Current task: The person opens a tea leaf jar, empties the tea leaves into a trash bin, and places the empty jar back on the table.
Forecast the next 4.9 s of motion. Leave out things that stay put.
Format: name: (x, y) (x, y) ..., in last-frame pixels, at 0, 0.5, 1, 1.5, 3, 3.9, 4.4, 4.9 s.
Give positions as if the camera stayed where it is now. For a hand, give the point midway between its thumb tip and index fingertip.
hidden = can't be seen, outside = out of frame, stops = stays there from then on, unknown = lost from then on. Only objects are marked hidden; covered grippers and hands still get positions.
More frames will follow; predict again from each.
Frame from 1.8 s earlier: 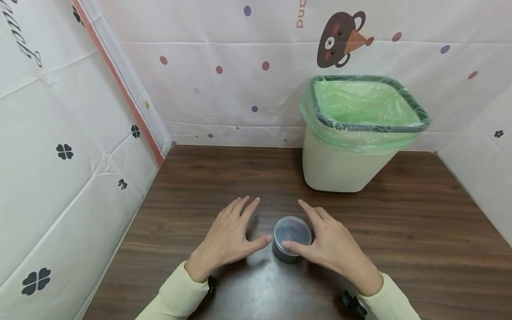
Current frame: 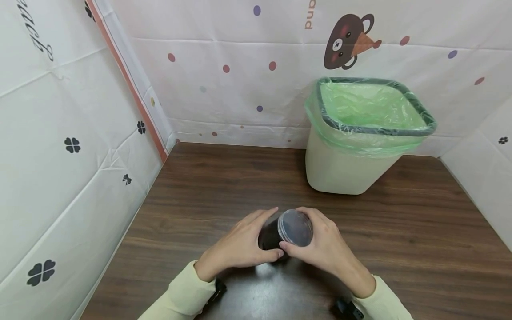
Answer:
left hand: (283, 231) (288, 232) (292, 234) (290, 232) (291, 233) (292, 231) (292, 233) (295, 237)
right hand: (291, 229) (291, 227) (290, 226) (288, 227) (288, 221) (293, 215) (293, 217) (297, 222)

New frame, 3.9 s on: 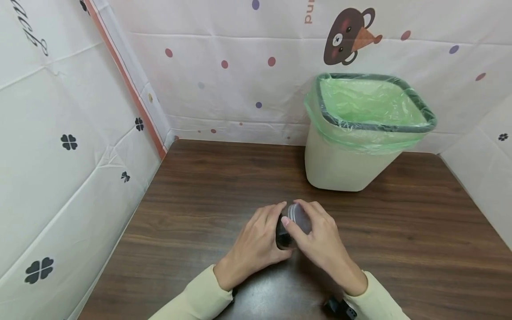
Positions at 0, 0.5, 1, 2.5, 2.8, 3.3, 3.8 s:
translucent round jar lid: (299, 220) (299, 221) (302, 225) (302, 232) (299, 236) stops
left hand: (291, 228) (291, 230) (294, 234) (293, 240) (289, 236) stops
right hand: (292, 212) (292, 214) (296, 219) (291, 224) (293, 217) stops

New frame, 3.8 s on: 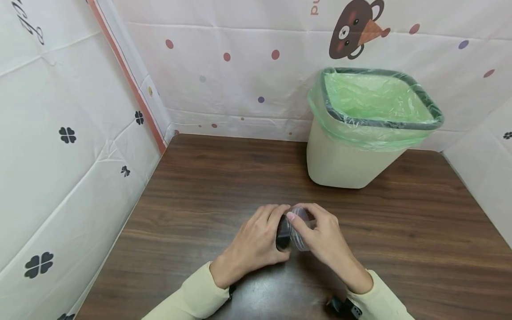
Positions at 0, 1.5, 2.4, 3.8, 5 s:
right hand: (293, 215) (292, 221) (297, 214) (293, 219) (292, 227)

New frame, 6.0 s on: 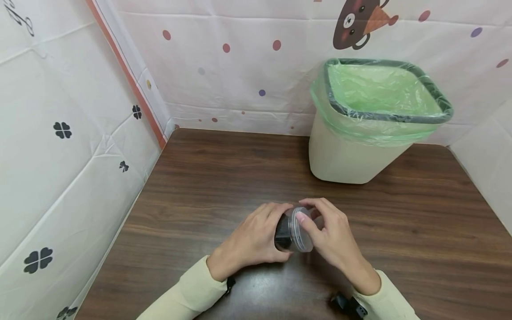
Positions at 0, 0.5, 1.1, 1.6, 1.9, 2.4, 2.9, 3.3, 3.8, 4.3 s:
right hand: (301, 211) (296, 215) (295, 219) (295, 223) (294, 228) (292, 227) (293, 222) (301, 212) (296, 218) (295, 222)

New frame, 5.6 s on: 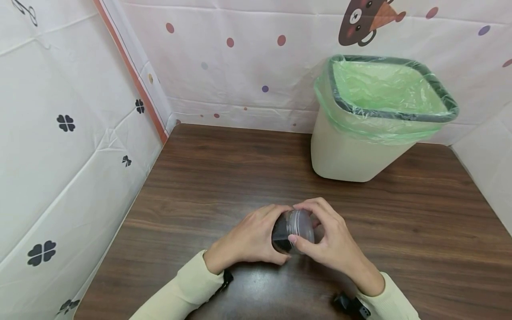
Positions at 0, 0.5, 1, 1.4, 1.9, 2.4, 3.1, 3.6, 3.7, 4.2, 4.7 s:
clear tea leaf jar: (283, 232) (284, 232) (284, 231) (284, 231) (284, 229) (284, 228) (285, 227) (284, 225) stops
translucent round jar lid: (301, 228) (301, 232) (299, 232) (300, 230) (302, 228) (305, 228) (308, 228) (312, 231) (313, 230) (315, 234) (315, 236)
left hand: (293, 237) (292, 235) (290, 232) (291, 232) (291, 232) (290, 231) (288, 229) stops
right hand: (295, 226) (300, 214) (297, 214) (295, 218) (298, 217) (302, 216) (304, 218) (309, 223) (310, 223) (313, 228) (313, 232)

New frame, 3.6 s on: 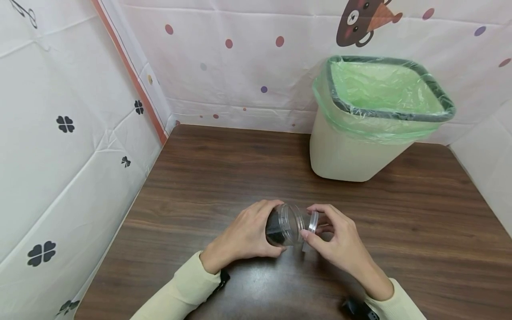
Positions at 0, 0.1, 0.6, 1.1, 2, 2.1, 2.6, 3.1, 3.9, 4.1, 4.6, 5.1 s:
clear tea leaf jar: (283, 225) (283, 225) (284, 223) (284, 222) (284, 222) (284, 222) (283, 221) (283, 221) (286, 219) (287, 218) (289, 214) (294, 210)
translucent round jar lid: (310, 230) (311, 230) (314, 233) (313, 236) (313, 240) (313, 241) (316, 244) stops
left hand: (286, 229) (285, 228) (285, 227) (286, 226) (287, 227) (286, 227) (286, 226) (285, 225) (288, 224) (288, 222) (290, 218) (295, 215)
right hand: (308, 222) (309, 223) (312, 228) (312, 231) (315, 241) (315, 241) (318, 245) (319, 247) (320, 248) (322, 244) (333, 227) (350, 211)

